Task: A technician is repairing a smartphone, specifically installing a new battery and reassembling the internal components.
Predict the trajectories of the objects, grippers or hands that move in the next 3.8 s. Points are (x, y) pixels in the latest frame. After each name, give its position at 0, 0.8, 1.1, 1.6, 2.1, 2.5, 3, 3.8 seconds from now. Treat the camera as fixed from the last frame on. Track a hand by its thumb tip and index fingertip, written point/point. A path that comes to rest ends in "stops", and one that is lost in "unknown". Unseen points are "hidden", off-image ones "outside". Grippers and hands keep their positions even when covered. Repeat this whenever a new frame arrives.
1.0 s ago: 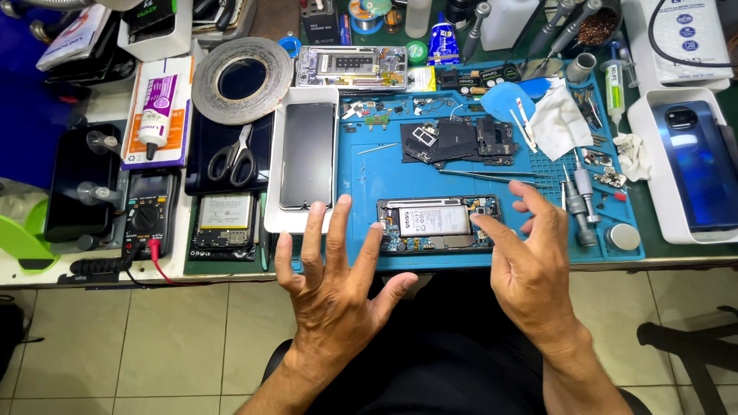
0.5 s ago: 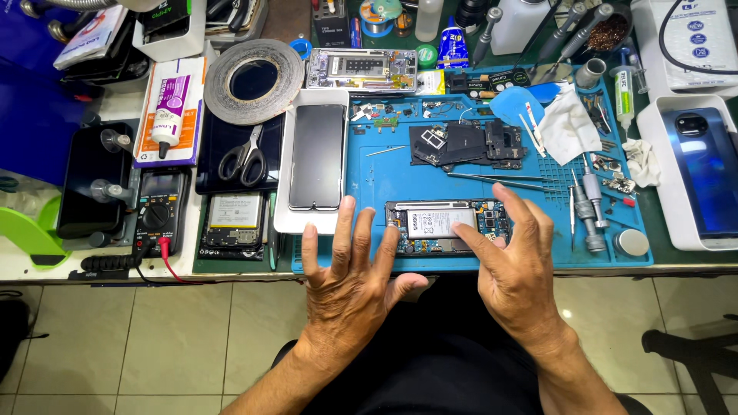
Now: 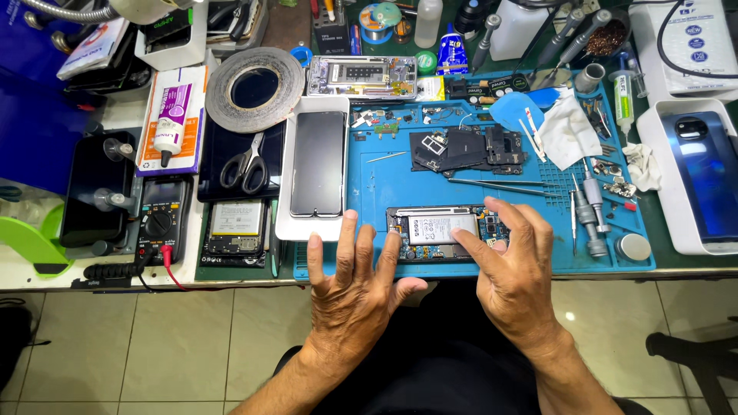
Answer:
left hand: (431, 284)/(392, 230) (428, 286)/(390, 228) (432, 287)/(393, 224) (448, 283)/(394, 226) (492, 310)/(459, 223) (493, 305)/(457, 223) (491, 304)/(456, 224) (494, 324)/(475, 246)
right hand: (508, 239)/(455, 227) (507, 236)/(457, 230) (506, 237)/(459, 229) (506, 240)/(458, 231) (560, 210)/(502, 206) (540, 202)/(489, 207) (516, 198)/(494, 211) (564, 245)/(508, 240)

